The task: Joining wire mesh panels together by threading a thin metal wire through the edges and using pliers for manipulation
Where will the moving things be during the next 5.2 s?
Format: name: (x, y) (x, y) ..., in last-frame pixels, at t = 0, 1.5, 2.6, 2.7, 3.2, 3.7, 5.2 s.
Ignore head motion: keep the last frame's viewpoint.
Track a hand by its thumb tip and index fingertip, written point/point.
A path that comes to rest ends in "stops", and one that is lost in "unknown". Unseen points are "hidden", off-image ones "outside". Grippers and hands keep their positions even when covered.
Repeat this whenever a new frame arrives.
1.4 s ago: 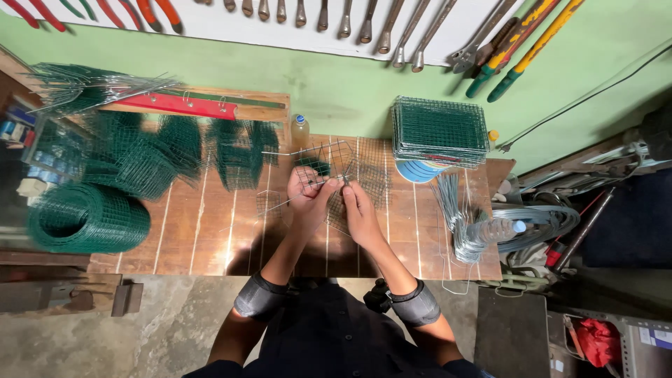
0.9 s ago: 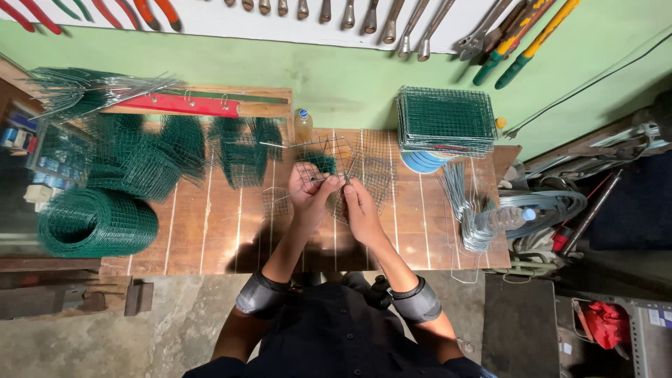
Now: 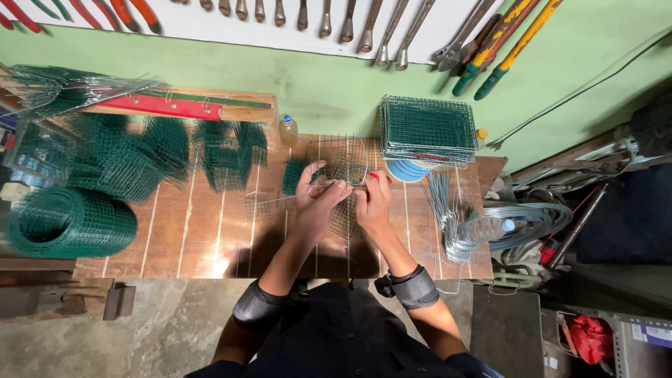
wire mesh panel with bent silver wire frame: (338, 168) (327, 173) (320, 174) (320, 174) (322, 171) (324, 173) (328, 166)
red-handled pliers: (371, 182) (360, 186) (354, 188) (354, 188) (353, 187) (356, 189) (367, 202)
left hand: (340, 183)/(326, 163) (326, 189)/(318, 169) (319, 191)/(313, 168) (318, 191)/(312, 168) (320, 190)/(313, 167) (323, 192)/(316, 169) (326, 189)/(316, 169)
right hand: (356, 186)/(361, 177) (344, 195)/(350, 185) (332, 195)/(346, 188) (333, 196)/(345, 187) (333, 194)/(343, 182) (334, 199)/(347, 185) (348, 193)/(346, 192)

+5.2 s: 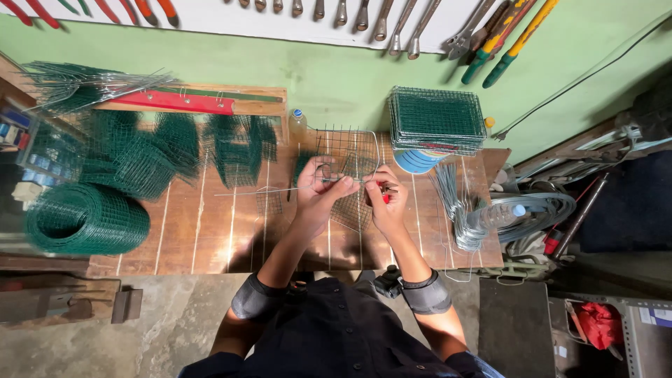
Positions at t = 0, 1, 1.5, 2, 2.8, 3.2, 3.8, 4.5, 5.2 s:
red-handled pliers: (386, 193) (386, 188) (388, 186) (376, 189) (388, 183) (386, 185) (392, 197) (387, 184) (364, 192)
left hand: (345, 180)/(334, 161) (348, 179)/(336, 161) (351, 183)/(339, 165) (349, 180)/(340, 160) (351, 183)/(344, 165) (353, 181)/(346, 161) (356, 179)/(346, 159) (350, 179)/(336, 162) (351, 179)/(347, 173)
right hand: (367, 184)/(365, 183) (364, 183)/(366, 182) (365, 184)/(368, 182) (369, 187)/(368, 182) (364, 192)/(379, 185) (364, 189)/(377, 178) (374, 185)/(374, 181) (380, 179)/(376, 177) (369, 184)/(361, 199)

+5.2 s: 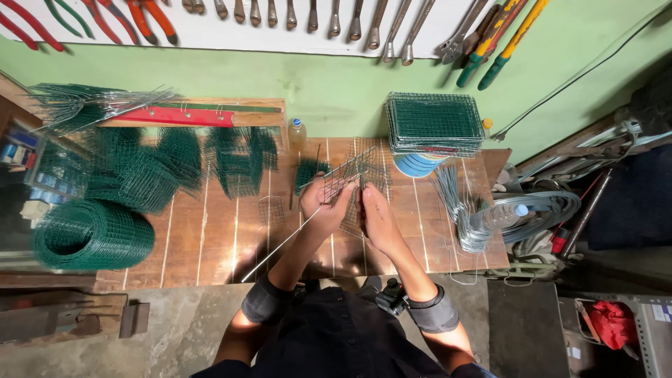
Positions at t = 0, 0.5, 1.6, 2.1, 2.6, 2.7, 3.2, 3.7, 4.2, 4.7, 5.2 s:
wire mesh panel with bent silver wire frame: (341, 176) (327, 167) (336, 159) (354, 162) (354, 173) (354, 174) (358, 176) stops
red-handled pliers: (363, 197) (365, 198) (367, 192) (392, 191) (407, 177) (406, 177) (406, 170) (406, 173) (412, 169) stops
left hand: (350, 185)/(345, 179) (346, 186)/(330, 174) (350, 181)/(334, 165) (356, 185)/(347, 168) (356, 194)/(353, 174) (355, 194)/(352, 175) (356, 199)/(355, 180) (356, 197)/(352, 178) (351, 192)/(347, 181) (355, 227)/(351, 221) (341, 202)/(353, 160)
right hand: (367, 190)/(360, 204) (366, 192)/(359, 203) (365, 189)/(363, 202) (376, 184)/(374, 184) (391, 165)/(393, 154) (392, 168)/(392, 156) (393, 175)/(390, 160) (396, 175)/(393, 164) (398, 172)/(393, 165) (404, 172)/(398, 163) (405, 172)/(399, 159)

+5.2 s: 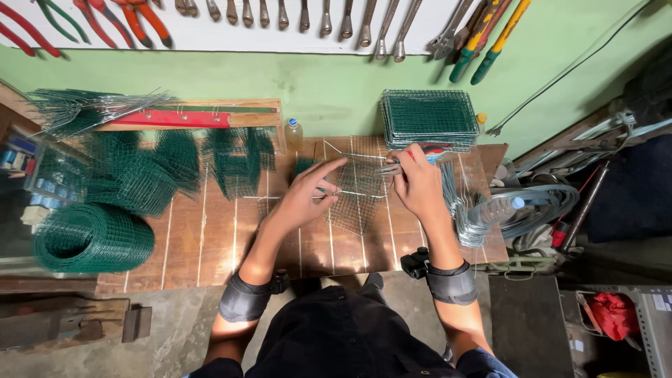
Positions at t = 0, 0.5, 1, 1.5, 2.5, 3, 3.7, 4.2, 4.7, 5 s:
wire mesh panel with bent silver wire frame: (355, 175) (356, 175) (356, 168) (356, 171) (351, 175) (353, 171) (361, 167) (359, 168) (362, 168) (362, 162)
red-handled pliers: (405, 164) (408, 162) (411, 169) (401, 177) (395, 186) (396, 181) (404, 183) (403, 185) (405, 184) (400, 194)
left hand: (334, 200)/(345, 158) (336, 201)/(347, 159) (341, 199)/(341, 153) (338, 203)/(338, 156) (330, 197)/(327, 169) (337, 182)/(302, 150) (347, 197)/(337, 162) (341, 198)/(335, 164) (345, 202)/(345, 153) (346, 197)/(340, 148)
right hand: (397, 170)/(391, 156) (402, 170)/(393, 156) (395, 161)/(398, 147) (379, 183)/(389, 162) (375, 191)/(378, 161) (377, 187)/(382, 158) (383, 184)/(391, 159) (383, 185)/(391, 162) (384, 185)/(394, 161) (379, 189)/(396, 163)

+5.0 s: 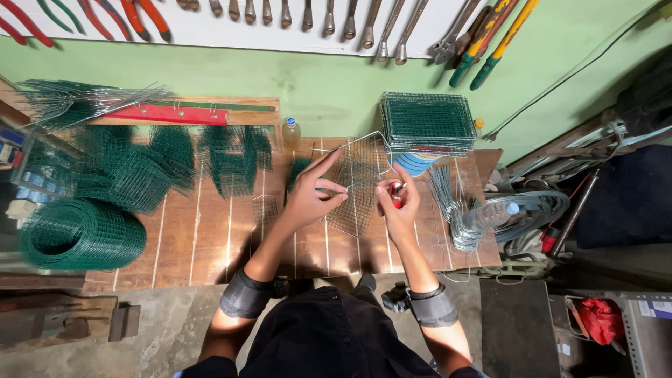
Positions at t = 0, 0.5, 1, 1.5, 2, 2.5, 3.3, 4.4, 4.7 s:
wire mesh panel with bent silver wire frame: (360, 162) (357, 158) (358, 159) (361, 163) (359, 156) (352, 156) (352, 156) stops
red-handled pliers: (398, 194) (371, 198) (368, 197) (381, 193) (375, 190) (364, 196) (361, 191) (349, 195) (349, 196)
left hand: (344, 196)/(339, 147) (342, 194)/(332, 146) (341, 195)/(332, 147) (343, 201)/(335, 151) (344, 195)/(326, 145) (341, 190)/(331, 151) stops
right hand: (377, 189)/(394, 163) (350, 192)/(354, 188) (349, 191)/(348, 191) (355, 190)/(368, 188) (353, 187)/(365, 185) (350, 189)/(348, 186) (347, 185)/(349, 192) (348, 190)/(343, 189) (348, 189)/(344, 195)

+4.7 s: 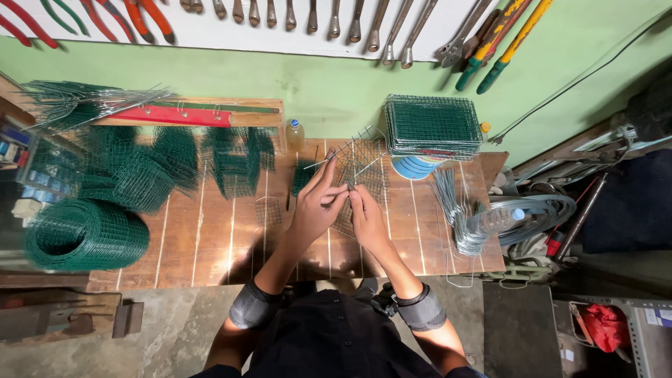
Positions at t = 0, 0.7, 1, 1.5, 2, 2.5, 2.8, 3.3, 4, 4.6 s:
wire mesh panel with bent silver wire frame: (354, 158) (361, 160) (362, 160) (366, 166) (356, 156) (361, 163) (364, 166) (360, 160) (375, 172) (362, 160)
red-handled pliers: (355, 200) (363, 200) (364, 199) (373, 189) (356, 200) (354, 209) (355, 214) (355, 209) (361, 224) (356, 204)
left hand: (344, 191)/(335, 154) (351, 200)/(331, 149) (348, 208)/(331, 154) (349, 213)/(337, 157) (345, 191)/(338, 160) (340, 192)/(350, 173) (342, 195)/(355, 177) (344, 188)/(343, 166) (349, 201)/(367, 182) (346, 186)/(341, 165)
right hand: (354, 192)/(350, 199) (360, 194)/(358, 199) (359, 196)/(360, 196) (359, 200)/(365, 194) (357, 196)/(357, 200) (356, 195)/(347, 211) (354, 195)/(345, 206) (356, 199)/(349, 205) stops

